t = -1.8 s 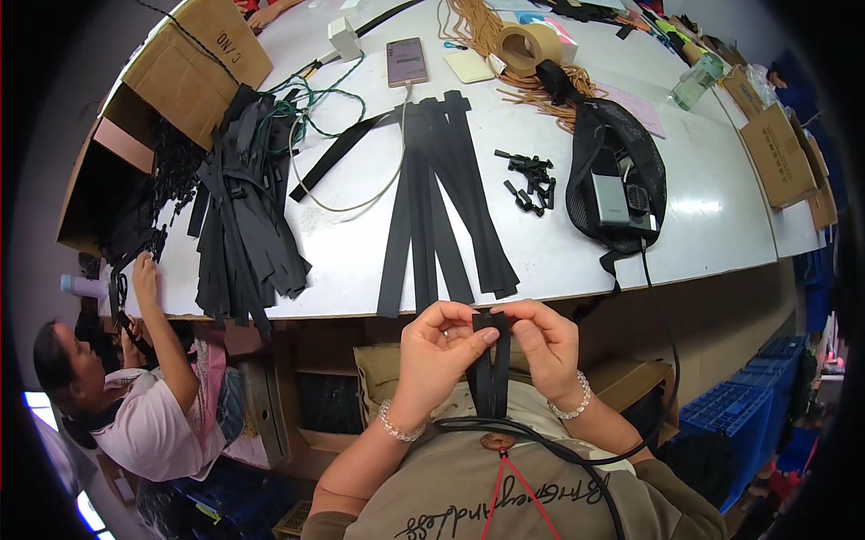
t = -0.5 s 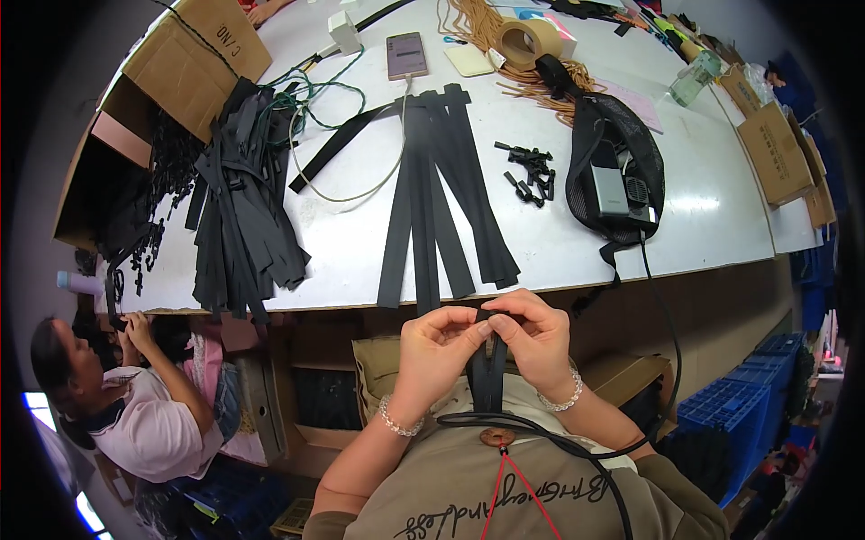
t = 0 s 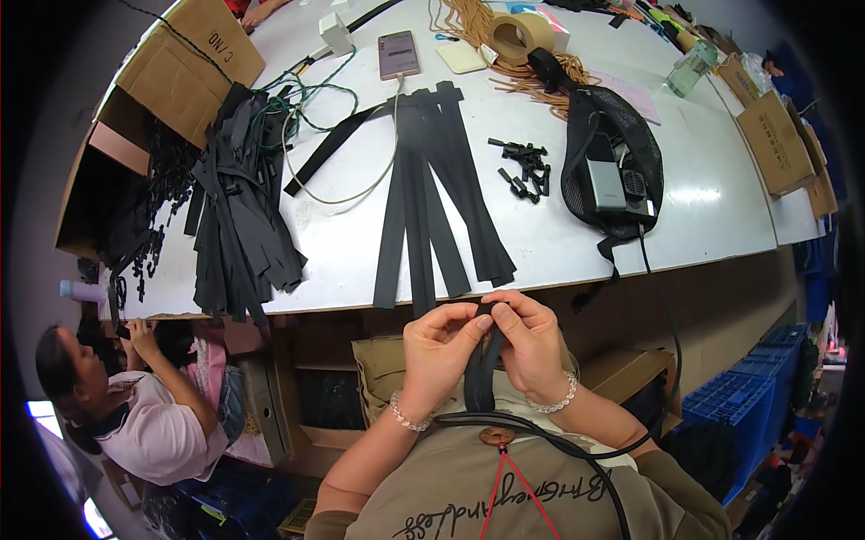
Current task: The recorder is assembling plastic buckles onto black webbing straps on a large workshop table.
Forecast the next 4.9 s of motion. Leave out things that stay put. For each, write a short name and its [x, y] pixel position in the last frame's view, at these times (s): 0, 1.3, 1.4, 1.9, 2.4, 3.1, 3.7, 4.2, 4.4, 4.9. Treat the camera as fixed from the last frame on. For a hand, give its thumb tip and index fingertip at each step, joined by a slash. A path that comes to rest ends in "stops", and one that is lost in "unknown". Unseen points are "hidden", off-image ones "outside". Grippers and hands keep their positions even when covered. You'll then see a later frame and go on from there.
left hand: [486, 321]/[485, 312] [485, 323]/[476, 302] [482, 323]/[474, 295] [470, 319]/[475, 299] [475, 329]/[479, 312] [478, 344]/[481, 317] [478, 348]/[475, 326] [484, 346]/[477, 318] stops
right hand: [495, 312]/[487, 302] [498, 311]/[484, 291] [497, 316]/[484, 293] [489, 326]/[491, 326] [492, 329]/[503, 339] [490, 335]/[494, 342] [495, 342]/[500, 345] [496, 333]/[492, 333] [492, 337]/[482, 326] [491, 333]/[484, 323]

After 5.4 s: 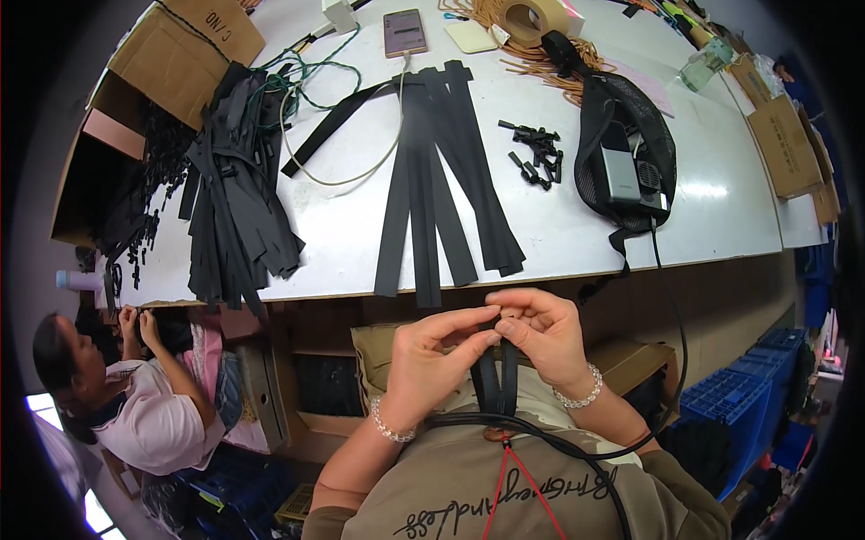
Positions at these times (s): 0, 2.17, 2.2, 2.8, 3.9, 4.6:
left hand: [494, 336]/[491, 309] [490, 336]/[488, 315] [490, 336]/[488, 314] [486, 333]/[481, 315] [481, 342]/[459, 320] [472, 329]/[476, 312]
right hand: [504, 322]/[499, 315] [501, 332]/[509, 343] [501, 331]/[509, 342] [496, 320]/[489, 313] [500, 337]/[496, 322] [499, 327]/[495, 326]

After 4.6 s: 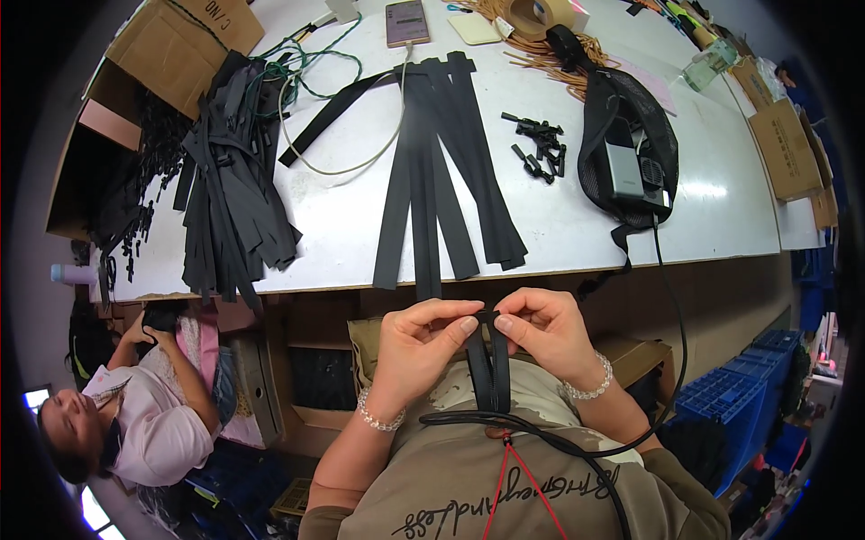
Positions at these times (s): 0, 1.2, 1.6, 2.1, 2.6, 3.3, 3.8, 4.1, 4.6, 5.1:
black webbing strap: [491, 364] [491, 343] [491, 344] [488, 344] [496, 361] [485, 343] [508, 357] [525, 316] [511, 323] [486, 376]
left hand: [474, 324]/[478, 307] [480, 295]/[485, 297] [483, 295]/[487, 297] [484, 293]/[485, 293] [489, 307]/[491, 302] [482, 291]/[488, 295] [511, 297]/[514, 289] [506, 270]/[501, 265] [498, 242]/[494, 257] [493, 262]/[489, 286]
right hand: [501, 322]/[497, 321] [503, 293]/[500, 297] [503, 292]/[500, 296] [505, 288]/[501, 292] [522, 306]/[517, 305] [499, 290]/[493, 299] [525, 302]/[537, 305] [526, 269]/[511, 236] [502, 262]/[489, 260] [499, 330]/[500, 318]

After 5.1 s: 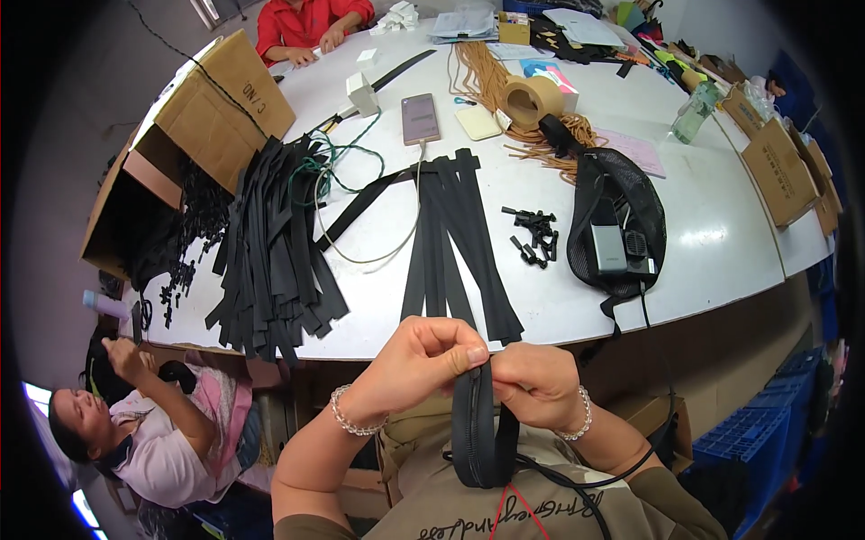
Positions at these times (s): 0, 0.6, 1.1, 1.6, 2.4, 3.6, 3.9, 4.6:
black webbing strap: [476, 425] [483, 361] [478, 357] [461, 358] [235, 250] hidden hidden hidden
black webbing strap: hidden hidden hidden hidden [468, 244] [508, 305] [519, 350] [509, 389]
left hand: [480, 342]/[479, 359] [474, 345]/[478, 340] [473, 334]/[472, 353] [439, 317]/[443, 334] [217, 189]/[218, 198] [497, 323]/[494, 305] [509, 363]/[511, 347] [513, 346]/[517, 344]
right hand: [487, 392]/[487, 383] [490, 377]/[484, 373] [486, 364]/[481, 361] [479, 377]/[478, 374] [498, 325]/[493, 313] [560, 315]/[545, 305] [539, 305]/[530, 301] [524, 350]/[521, 354]

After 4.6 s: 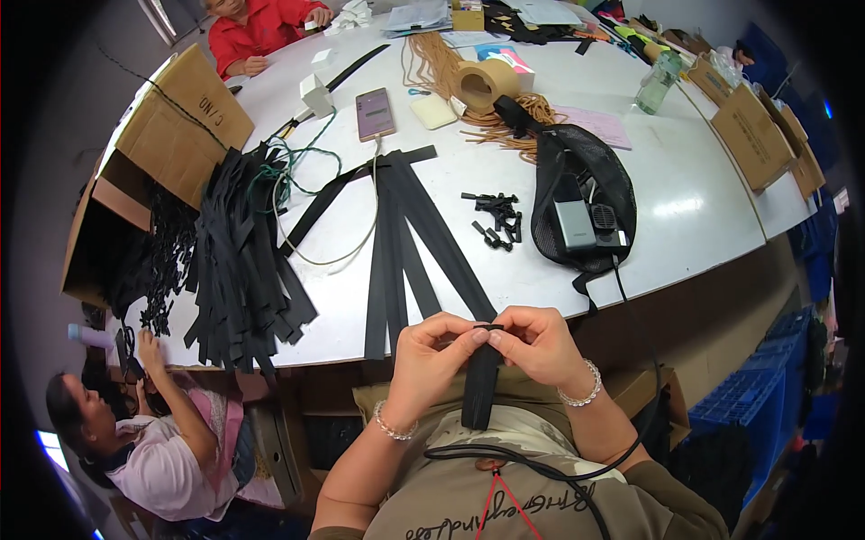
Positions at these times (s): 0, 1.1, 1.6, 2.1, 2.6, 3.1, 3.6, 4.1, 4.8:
black webbing strap: [480, 378] [516, 357] [519, 344] [499, 378] [492, 395] stops
small black plastic buckle: [501, 243] [501, 243] [508, 232] [466, 331] [464, 344] [467, 349] [465, 360] [462, 370] [469, 353]
left hand: [481, 333]/[485, 331] [485, 273]/[487, 269] [507, 239]/[508, 230] [456, 310]/[470, 310] [459, 330]/[470, 338] [463, 339]/[473, 343] [467, 345]/[474, 347] [469, 349]/[475, 351] [463, 361]/[480, 344]
right hand: [492, 337]/[490, 341] [505, 304]/[521, 304] [539, 296]/[547, 294] [497, 335]/[492, 318] [483, 361]/[479, 359] [483, 359]/[476, 366] [483, 365]/[485, 373] [483, 362]/[487, 373] [485, 351]/[473, 363]

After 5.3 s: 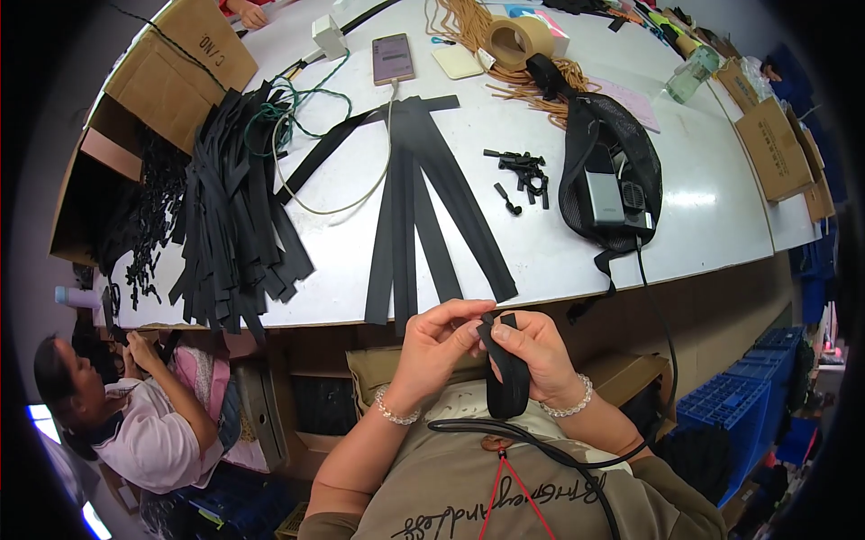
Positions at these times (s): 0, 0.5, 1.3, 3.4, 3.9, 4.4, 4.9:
small black plastic buckle: [485, 321] [487, 328] hidden [481, 338] stops
left hand: [483, 328]/[492, 312] [480, 330]/[493, 320] [476, 341]/[486, 316] [475, 336]/[486, 330] [468, 332]/[481, 326] stops
right hand: [499, 330]/[485, 342] [503, 332]/[490, 352] [494, 342]/[497, 349] [488, 349]/[492, 363] [488, 343]/[485, 356] [488, 339]/[482, 357] [485, 341]/[478, 353]

